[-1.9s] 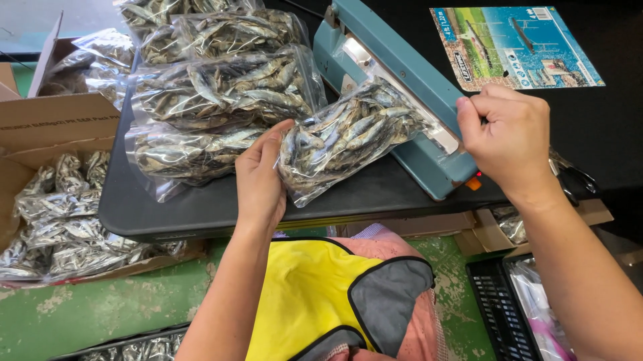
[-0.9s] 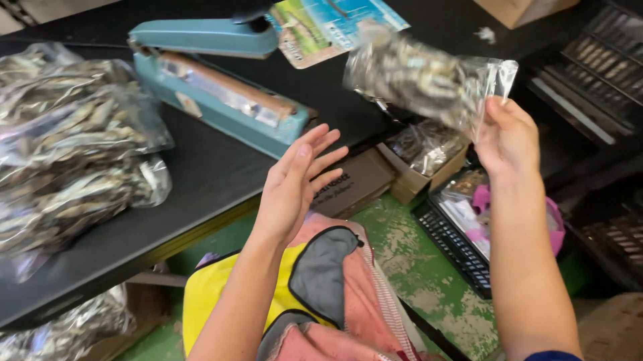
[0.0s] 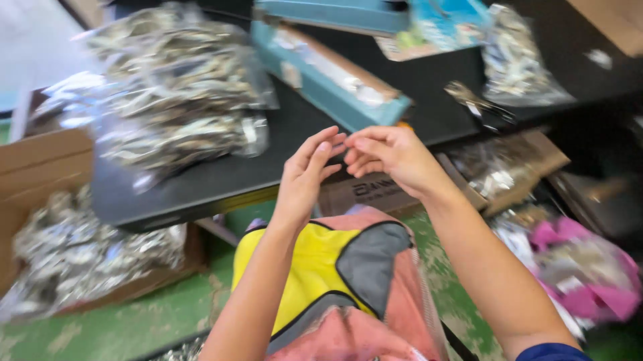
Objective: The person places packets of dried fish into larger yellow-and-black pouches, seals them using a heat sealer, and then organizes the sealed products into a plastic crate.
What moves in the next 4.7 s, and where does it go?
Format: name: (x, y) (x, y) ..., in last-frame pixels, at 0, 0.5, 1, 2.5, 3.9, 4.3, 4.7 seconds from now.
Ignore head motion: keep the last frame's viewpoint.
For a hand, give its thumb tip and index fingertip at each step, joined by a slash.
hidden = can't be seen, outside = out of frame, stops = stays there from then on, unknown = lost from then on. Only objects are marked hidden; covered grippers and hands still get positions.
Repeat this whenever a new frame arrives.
clear packet of dried fish: (186, 88) (191, 72) (269, 285) (275, 252) (278, 288) (278, 283) (266, 293)
left hand: (324, 145)/(335, 129) (178, 186)/(180, 165) (228, 268)/(247, 272) (244, 257)/(240, 265) (272, 263)/(272, 259) (257, 237)/(256, 234) (256, 237)/(260, 227)
right hand: (357, 140)/(347, 139) (264, 78)/(273, 80) (260, 253)/(268, 255) (344, 279)/(357, 276) (280, 274)/(273, 259) (301, 311)/(300, 301) (277, 280)/(278, 279)

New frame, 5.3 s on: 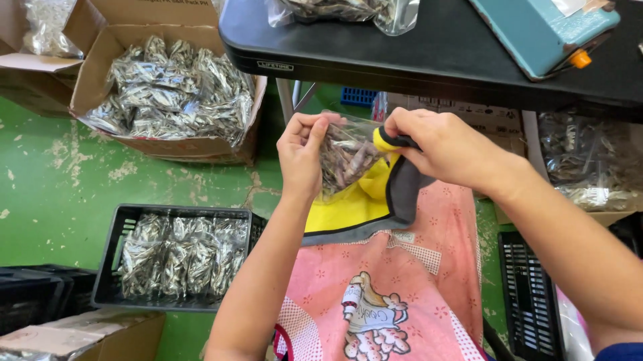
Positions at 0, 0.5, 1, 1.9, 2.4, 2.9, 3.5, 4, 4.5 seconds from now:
clear packet of dried fish: (345, 155) (355, 158) (346, 164) (340, 204) (329, 198) (336, 192) stops
yellow and gray cloth with black trim: (370, 196) (383, 194) (372, 199) stops
left hand: (325, 117)/(328, 118) (333, 125)/(335, 127) (365, 168)/(359, 134) (343, 223)/(353, 193) (339, 217)/(353, 187) (342, 213)/(354, 179) stops
right hand: (395, 152)/(397, 135) (439, 171)/(449, 140) (371, 157)/(372, 153) (361, 199)/(361, 195) (366, 204)/(360, 196) (360, 188)/(361, 188) (349, 173)/(347, 170) (337, 168)/(341, 168) (326, 162)/(330, 162)

